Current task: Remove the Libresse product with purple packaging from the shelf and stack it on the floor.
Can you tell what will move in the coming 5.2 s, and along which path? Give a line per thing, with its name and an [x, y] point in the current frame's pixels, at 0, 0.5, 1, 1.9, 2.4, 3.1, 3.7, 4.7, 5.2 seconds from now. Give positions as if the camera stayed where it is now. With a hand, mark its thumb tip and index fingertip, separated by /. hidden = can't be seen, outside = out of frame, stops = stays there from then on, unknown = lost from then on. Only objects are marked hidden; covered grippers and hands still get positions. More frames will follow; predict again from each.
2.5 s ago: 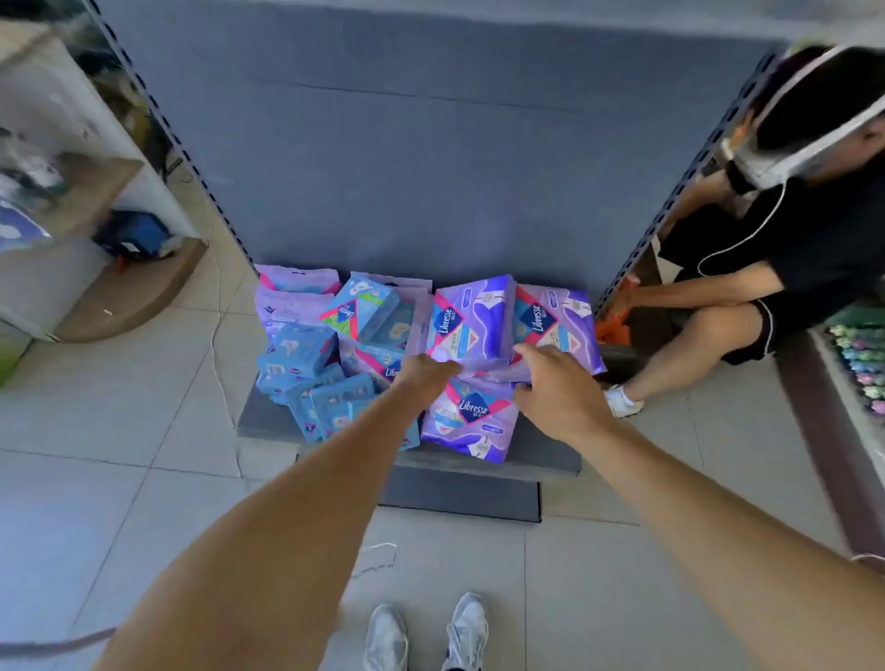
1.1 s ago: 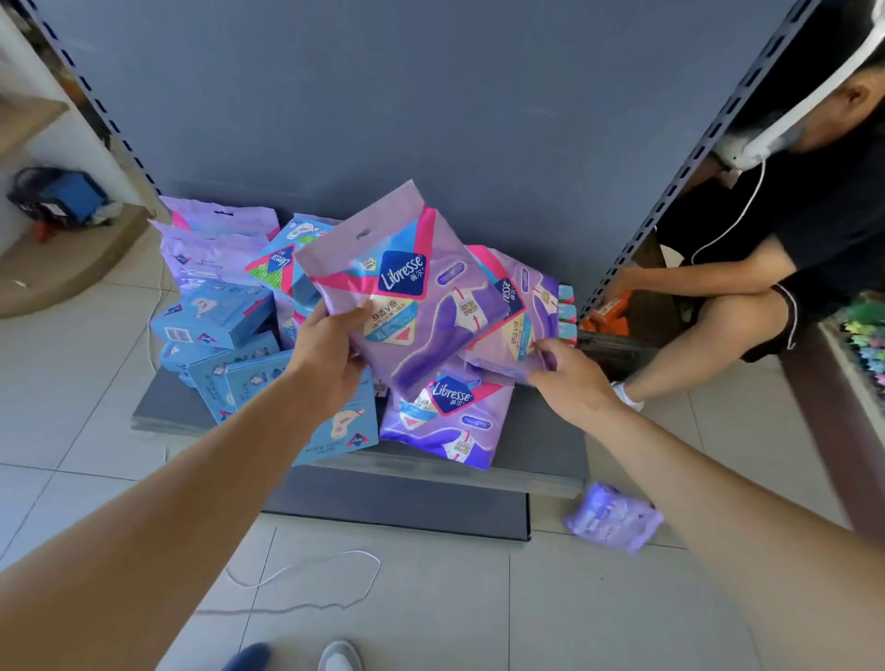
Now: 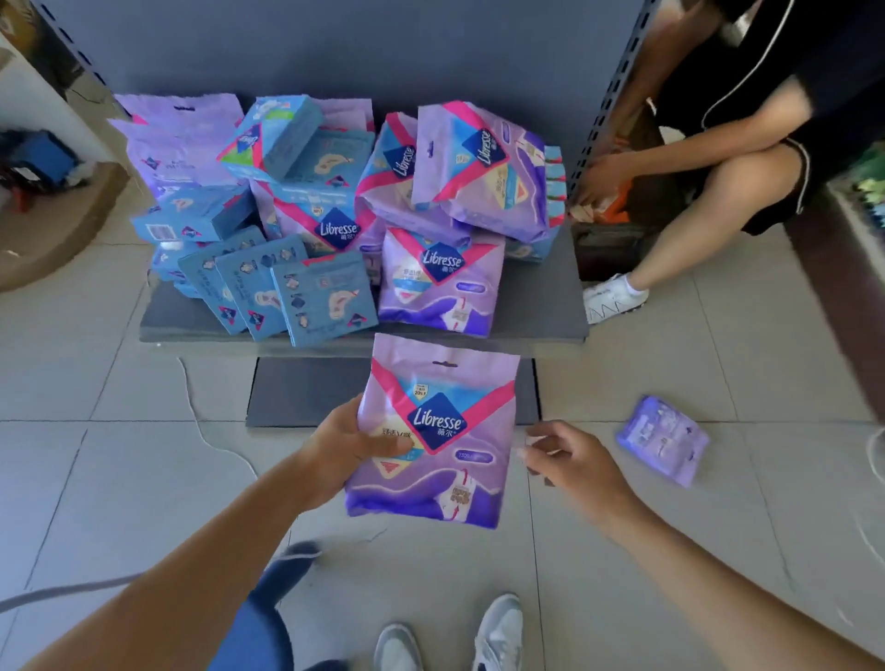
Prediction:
purple Libresse pack: [664, 439] [664, 439] [664, 439] [676, 484] [689, 528] [662, 585] [666, 572] [658, 597] [658, 597]
purple Libresse pack: [434, 430] [599, 462] [616, 456] [594, 458] [603, 475] [602, 540] hidden hidden hidden
left hand: [418, 444]/[410, 412] [595, 471]/[584, 444] [612, 464]/[603, 443] [586, 467]/[585, 448] [628, 510]/[612, 478] [638, 526]/[642, 544] [649, 546]/[683, 521] [650, 542]/[682, 533] [574, 479]/[581, 420]
right hand: [514, 447]/[522, 438] [652, 492]/[658, 489] [656, 484]/[664, 480] [688, 489]/[683, 489] [645, 537]/[661, 539] [675, 573]/[716, 559] [653, 580]/[697, 577] [671, 578]/[691, 558] [635, 493]/[634, 439]

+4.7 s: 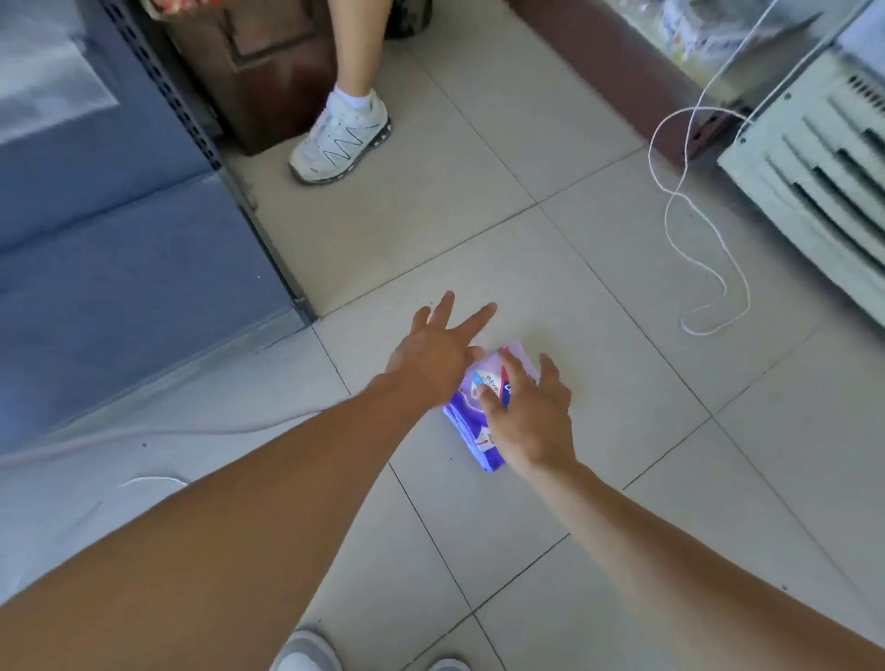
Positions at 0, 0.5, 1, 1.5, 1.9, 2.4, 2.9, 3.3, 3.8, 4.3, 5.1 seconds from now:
left hand: [452, 355]/[483, 322] outside unknown
right hand: [486, 379]/[503, 343] outside unknown

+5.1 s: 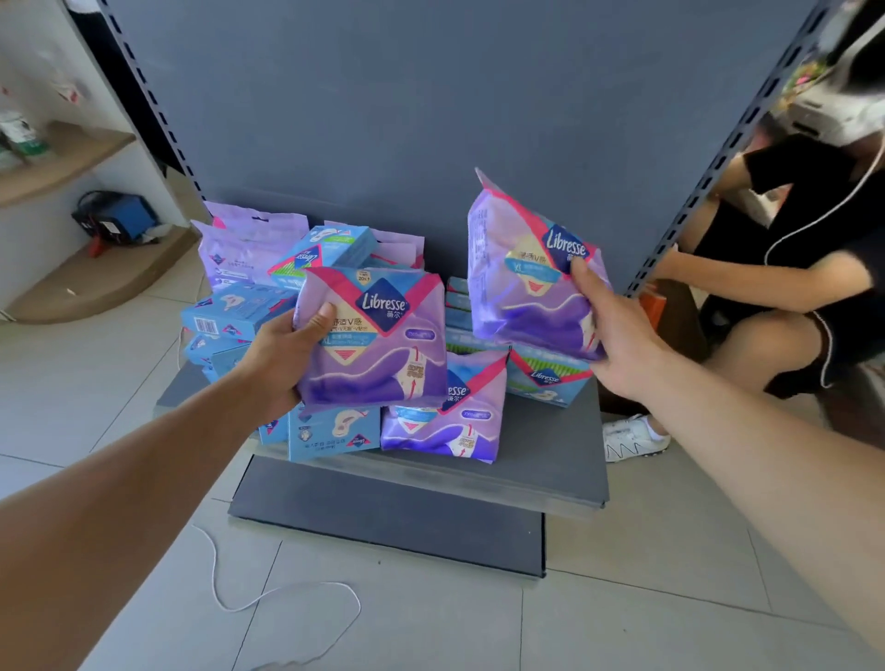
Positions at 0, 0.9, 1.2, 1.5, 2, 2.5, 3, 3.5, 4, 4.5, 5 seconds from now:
purple Libresse pack: [535, 273] [667, 667] outside outside outside outside outside outside outside hidden hidden
purple Libresse pack: [372, 336] outside hidden hidden hidden hidden hidden hidden hidden hidden hidden
left hand: [335, 307]/[347, 319] [628, 634]/[614, 520] outside outside outside outside outside outside/[516, 615] [253, 598]/[267, 490] [264, 416]/[270, 352] [298, 340]/[302, 286]
right hand: [560, 265]/[549, 292] outside outside outside outside outside outside outside [365, 655]/[427, 549] [410, 442]/[457, 427] [438, 401]/[479, 399]

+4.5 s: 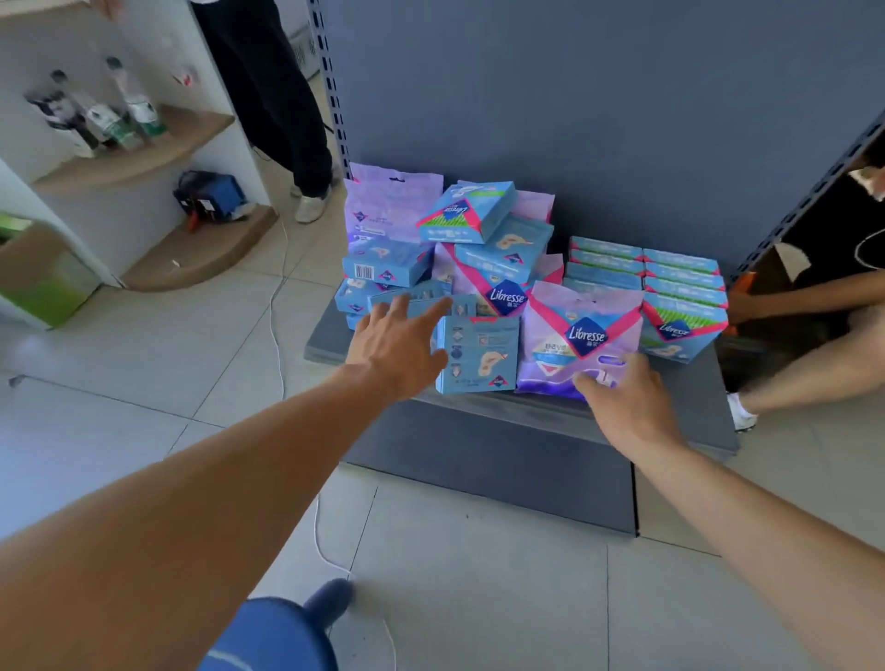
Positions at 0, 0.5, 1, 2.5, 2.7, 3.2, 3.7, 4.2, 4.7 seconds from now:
purple Libresse pack: [579, 342] [579, 346] [603, 320] [393, 281] [425, 300] [486, 325] [509, 321] [519, 330] [488, 322]
purple Libresse pack: [494, 291] [494, 291] [494, 291] [517, 301] [531, 304] [552, 293] [605, 296] [692, 340] [577, 332]
left hand: [445, 343]/[447, 288] [459, 282]/[460, 233] [459, 282]/[451, 235] [380, 276]/[372, 273] [415, 295]/[404, 291] [480, 322]/[465, 317] [511, 324]/[491, 317] [528, 329]/[503, 324] [513, 309]/[521, 327]
right hand: [576, 372]/[613, 363] [577, 347]/[610, 348] [605, 326]/[614, 312] [524, 292]/[544, 283] [527, 297]/[550, 273] [542, 296]/[547, 294] [614, 283]/[627, 261] [739, 306]/[735, 304] [623, 300]/[618, 296]

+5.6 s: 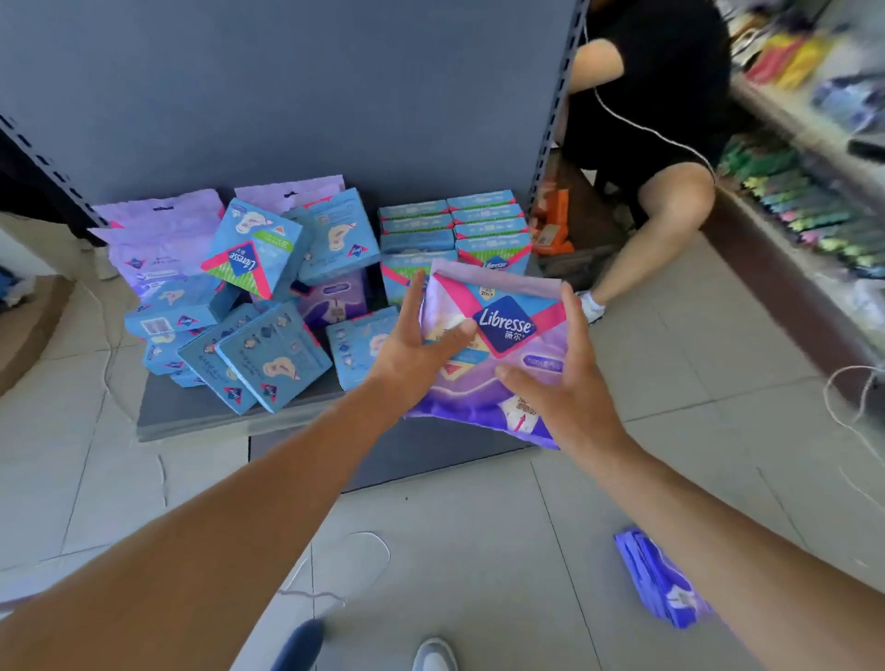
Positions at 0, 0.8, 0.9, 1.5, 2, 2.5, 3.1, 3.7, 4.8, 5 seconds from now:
purple Libresse pack: [494, 354] [655, 651] [636, 646] [603, 596] [589, 609] stops
left hand: [481, 322]/[432, 271] [628, 661]/[670, 587] [613, 650]/[651, 588] [586, 580]/[619, 560] [605, 606]/[621, 562] [547, 554]/[542, 499] [229, 459]/[197, 398] [150, 325]/[100, 268] [164, 277]/[150, 263] [144, 268]/[129, 251]
right hand: [494, 362]/[558, 283] outside/[698, 642] [625, 663]/[680, 640] [598, 610]/[633, 598] [611, 629]/[636, 597] [618, 590]/[614, 550] [378, 420]/[375, 379] [263, 291]/[263, 274] [230, 253]/[231, 218] [241, 254]/[252, 227]

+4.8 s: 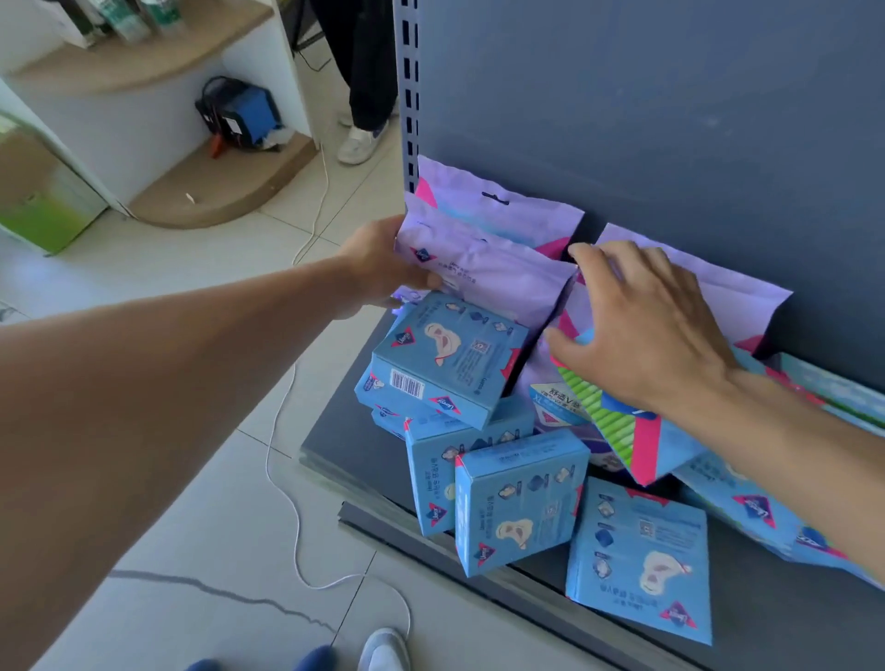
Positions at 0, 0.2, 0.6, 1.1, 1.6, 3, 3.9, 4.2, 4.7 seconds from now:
purple Libresse pack: [481, 271] [472, 253] [416, 188] [289, 238] [308, 252] [255, 272] hidden hidden hidden
purple Libresse pack: [498, 210] [498, 210] [498, 210] [466, 249] [444, 240] [411, 352] outside hidden hidden
left hand: [439, 285]/[430, 251] [426, 266]/[424, 235] [375, 207]/[363, 167] [264, 244]/[260, 217] [280, 253]/[288, 235] [324, 264]/[341, 250] outside/[482, 581] outside outside
right hand: [556, 331]/[583, 270] [575, 349]/[602, 301] [549, 343]/[585, 294] [522, 272]/[574, 223] [490, 282]/[517, 251] [516, 235]/[530, 232] outside outside unknown

